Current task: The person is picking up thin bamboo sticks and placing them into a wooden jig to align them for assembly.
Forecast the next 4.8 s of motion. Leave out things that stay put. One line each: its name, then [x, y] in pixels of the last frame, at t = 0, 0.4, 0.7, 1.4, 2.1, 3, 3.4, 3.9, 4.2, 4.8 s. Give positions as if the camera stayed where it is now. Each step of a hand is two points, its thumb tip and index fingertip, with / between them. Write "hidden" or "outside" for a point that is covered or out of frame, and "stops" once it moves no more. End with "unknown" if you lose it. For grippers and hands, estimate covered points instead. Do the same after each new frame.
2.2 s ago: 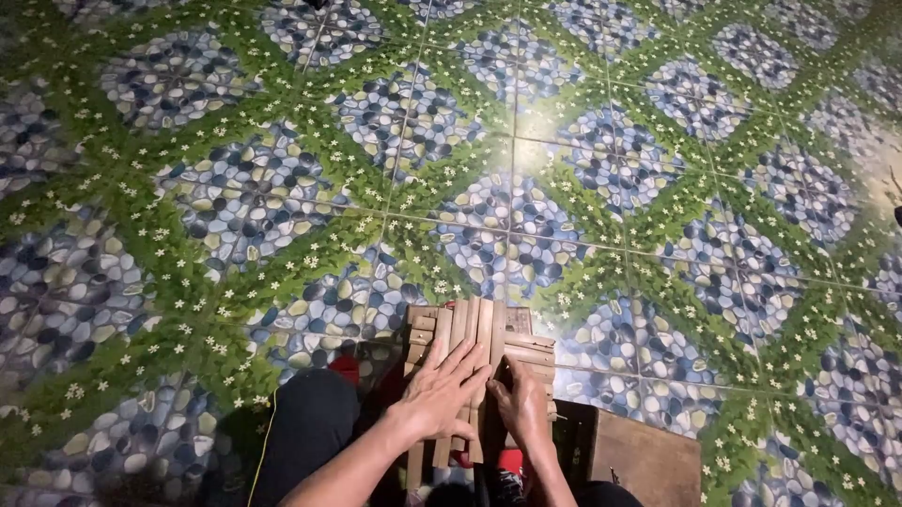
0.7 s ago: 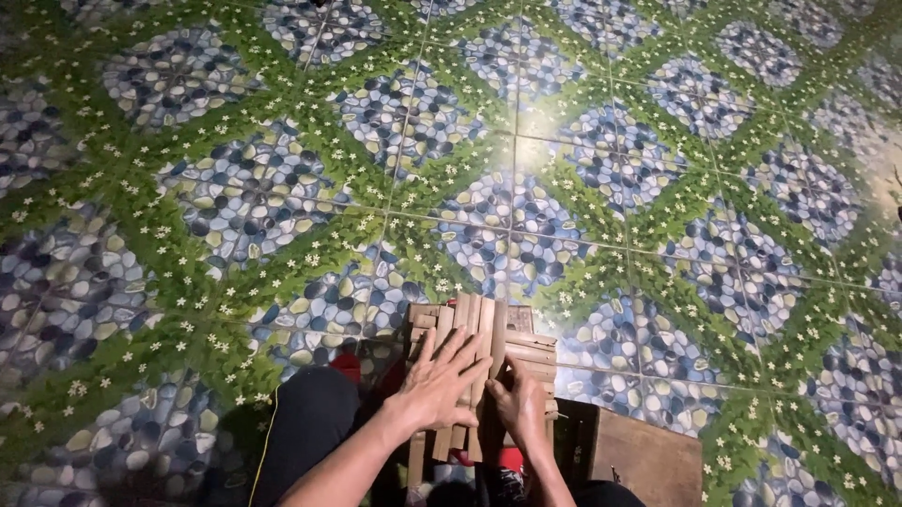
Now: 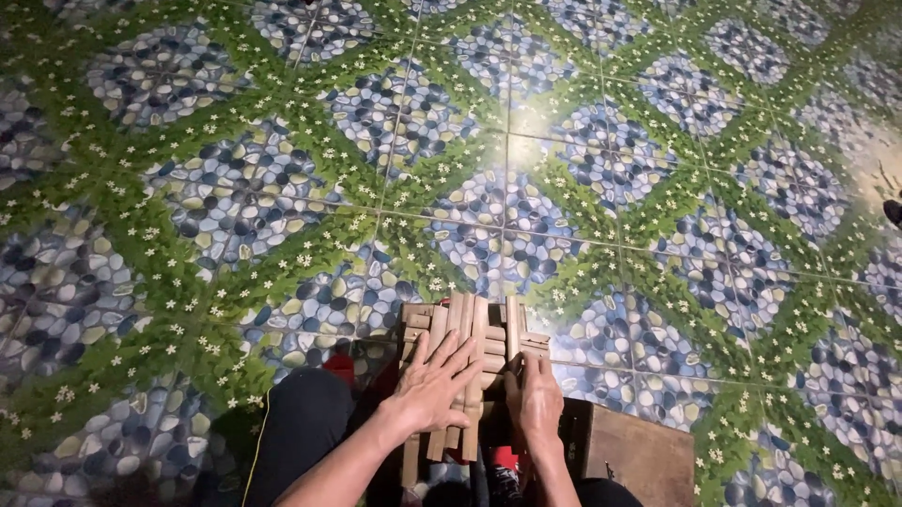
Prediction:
long bamboo slat: [475, 377] [475, 377] [476, 376] [490, 376] [500, 377] stops
bamboo slat: [461, 370] [461, 370] [461, 370] [461, 370] [461, 370] [461, 370] [466, 374] [485, 374] stops
left hand: [473, 425]/[486, 358] [458, 412]/[479, 346] [451, 411]/[473, 351] [460, 416]/[476, 357] [463, 417]/[479, 356] [457, 406]/[475, 347] [428, 391]/[469, 347] [448, 406]/[474, 350] [455, 409]/[475, 355] [476, 415]/[485, 361]
right hand: [511, 375]/[522, 361] [483, 380]/[487, 361] [474, 389]/[488, 352] [492, 377]/[489, 348] [485, 379]/[500, 347] [499, 378]/[503, 356] [462, 384]/[473, 356] [477, 382]/[484, 363] [492, 371]/[505, 351] [503, 375]/[514, 354]

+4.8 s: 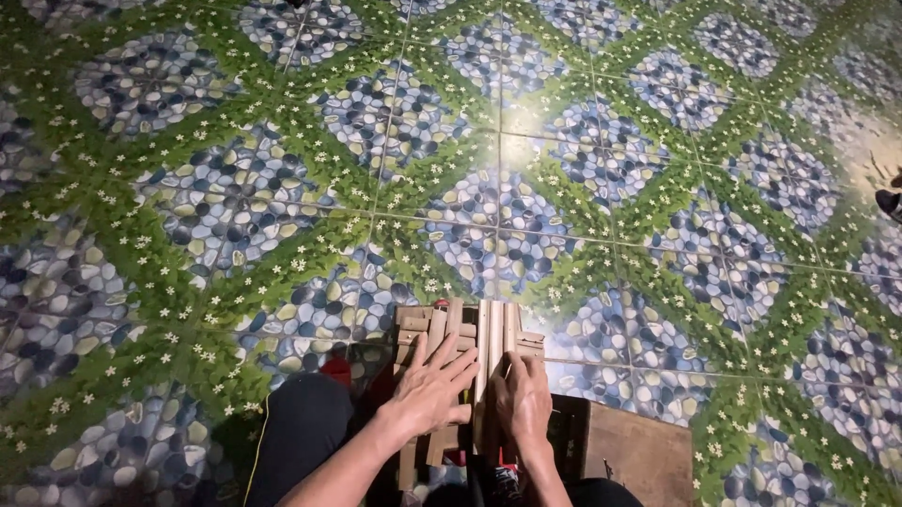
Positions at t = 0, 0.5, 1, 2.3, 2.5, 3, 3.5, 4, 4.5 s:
long bamboo slat: [445, 382] [445, 382] [463, 379] stops
short bamboo slat: [430, 372] [430, 372] [430, 372] [434, 370] [436, 369] [443, 367] [450, 362] stops
left hand: [472, 416]/[480, 361] [396, 369]/[455, 331] [418, 376]/[455, 337] [447, 373]/[445, 330] [443, 372]/[447, 329] [446, 352]/[456, 338] [438, 385]/[451, 350] [443, 376]/[454, 337] [446, 383]/[460, 340]
right hand: [499, 374]/[510, 354] [463, 375]/[471, 358] [467, 384]/[469, 350] [497, 369]/[505, 365] [497, 372]/[505, 366] [498, 373]/[506, 365] [496, 374]/[505, 362] [496, 374]/[506, 361] [504, 377]/[515, 355]

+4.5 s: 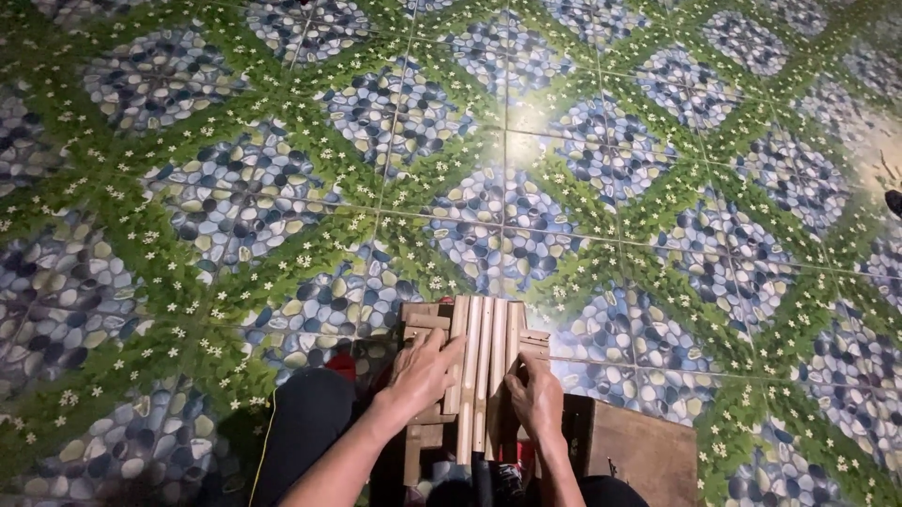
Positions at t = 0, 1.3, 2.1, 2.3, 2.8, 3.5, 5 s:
left hand: [452, 381]/[466, 338] [438, 370]/[453, 341] [500, 432]/[499, 360] [497, 434]/[497, 362] [491, 435]/[497, 363] stops
right hand: [509, 375]/[520, 353] [516, 373]/[513, 360] [528, 367]/[529, 356] [513, 371]/[517, 356] [500, 374]/[510, 352] [498, 369]/[508, 350] [507, 366]/[518, 353]

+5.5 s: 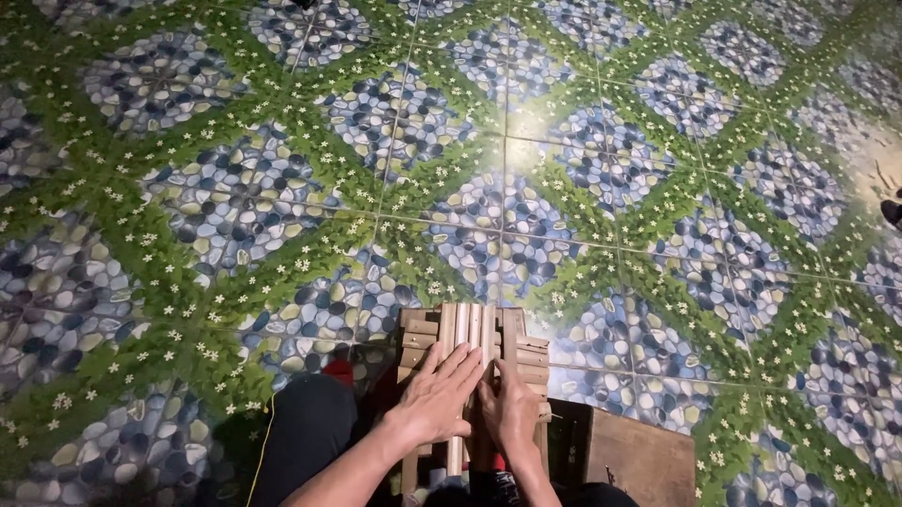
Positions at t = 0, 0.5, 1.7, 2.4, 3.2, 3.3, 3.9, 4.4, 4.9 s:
left hand: [470, 432]/[483, 362] [467, 432]/[482, 365] [475, 436]/[485, 361] [474, 434]/[483, 360] [447, 402]/[474, 361] [450, 404]/[470, 362] [454, 408]/[475, 359] [422, 383]/[466, 348] [427, 385]/[470, 351]
right hand: [486, 380]/[497, 358] [483, 380]/[493, 356] [497, 378]/[504, 358] [497, 371]/[502, 354] [476, 384]/[490, 353] [473, 382]/[482, 356] [481, 381]/[490, 360] [464, 386]/[472, 362] [477, 391]/[477, 355]

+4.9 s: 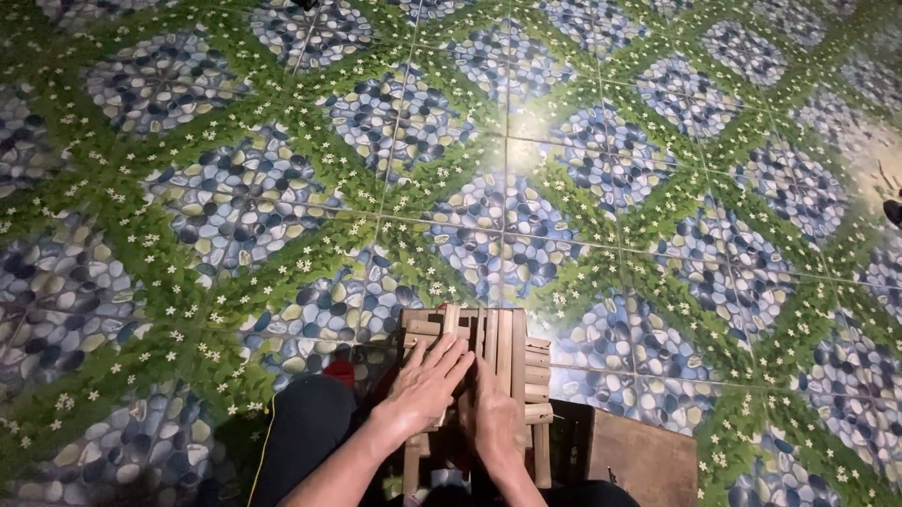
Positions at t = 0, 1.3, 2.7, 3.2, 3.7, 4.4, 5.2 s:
left hand: [428, 386]/[472, 351] [450, 397]/[475, 358] [429, 397]/[483, 379] [426, 397]/[482, 378] [455, 378]/[460, 346] [450, 374]/[462, 330] [463, 384]/[469, 345]
right hand: [478, 391]/[478, 356] [507, 376]/[528, 348] [523, 384]/[521, 352] [523, 391]/[522, 357] [517, 386]/[518, 358] stops

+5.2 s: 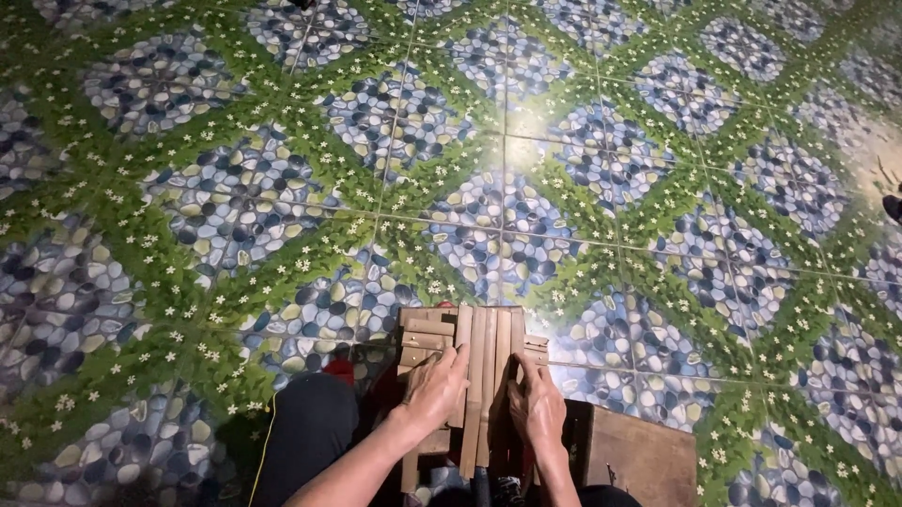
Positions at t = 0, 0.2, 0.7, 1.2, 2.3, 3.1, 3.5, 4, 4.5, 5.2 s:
left hand: [462, 382]/[466, 343] [469, 376]/[465, 363] [471, 357]/[455, 347] [458, 368]/[462, 334] [486, 416]/[499, 371] [479, 436]/[500, 386] [478, 439]/[499, 387] [481, 440]/[504, 385] [482, 440]/[502, 387] [479, 443]/[495, 366]
right hand: [514, 383]/[518, 354] [515, 382]/[517, 355] [520, 379]/[522, 351] [558, 380]/[566, 359] [531, 436]/[533, 456] [518, 413]/[521, 423] [512, 405]/[520, 411] [516, 448]/[524, 443] [516, 433]/[522, 431] [496, 480]/[524, 416]

